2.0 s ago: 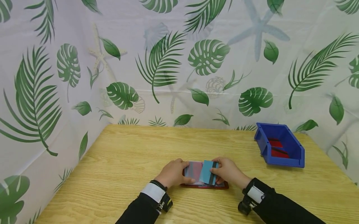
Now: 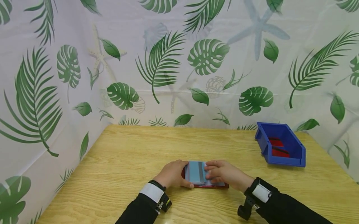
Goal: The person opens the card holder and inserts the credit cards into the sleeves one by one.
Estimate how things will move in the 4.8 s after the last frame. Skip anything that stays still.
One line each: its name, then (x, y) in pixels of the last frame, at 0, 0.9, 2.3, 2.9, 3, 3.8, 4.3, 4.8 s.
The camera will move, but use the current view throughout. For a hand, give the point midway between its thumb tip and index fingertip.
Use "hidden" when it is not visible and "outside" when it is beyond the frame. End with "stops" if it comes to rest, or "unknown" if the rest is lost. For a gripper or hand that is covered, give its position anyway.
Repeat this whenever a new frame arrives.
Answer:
left hand: (196, 169) (197, 168) (187, 157) (196, 157) (199, 157) (211, 168) (208, 172) (204, 165)
right hand: (211, 162) (210, 162) (227, 160) (220, 158) (219, 158) (213, 163) stops

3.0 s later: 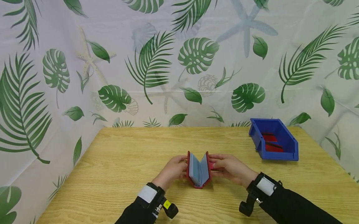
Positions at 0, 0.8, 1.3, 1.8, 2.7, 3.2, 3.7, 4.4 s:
left hand: (193, 156) (206, 167) (203, 171) (199, 164) stops
right hand: (213, 156) (208, 161) (210, 163) (209, 163) (203, 164) stops

